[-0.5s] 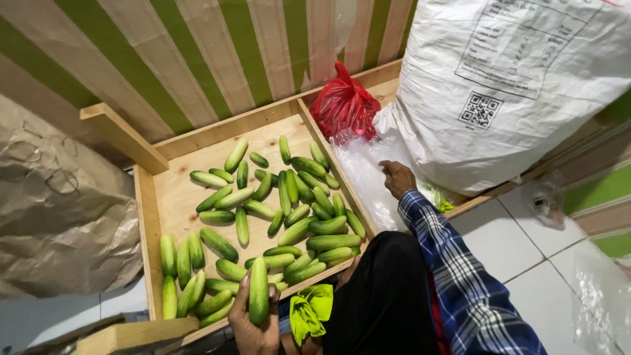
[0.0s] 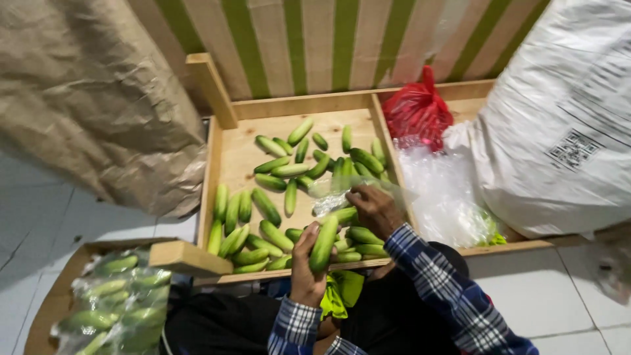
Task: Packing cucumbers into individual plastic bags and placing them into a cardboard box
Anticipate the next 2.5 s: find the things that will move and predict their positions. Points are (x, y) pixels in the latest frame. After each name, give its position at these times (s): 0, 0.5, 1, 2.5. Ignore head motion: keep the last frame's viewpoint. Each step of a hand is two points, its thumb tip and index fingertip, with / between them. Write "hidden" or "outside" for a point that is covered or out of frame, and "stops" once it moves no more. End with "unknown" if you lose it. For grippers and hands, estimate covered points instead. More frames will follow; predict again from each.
light green cucumber: (323, 244) (306, 238) (311, 237) (328, 206)
small clear plastic bag: (353, 195) (335, 192) (313, 197) (314, 219)
left hand: (316, 227)/(323, 221) (294, 224)/(299, 221) (299, 225)/(300, 221) (303, 232)/(305, 235)
right hand: (357, 199)/(349, 195) (323, 223)/(323, 215) (308, 235)/(309, 227) (329, 222)/(321, 198)

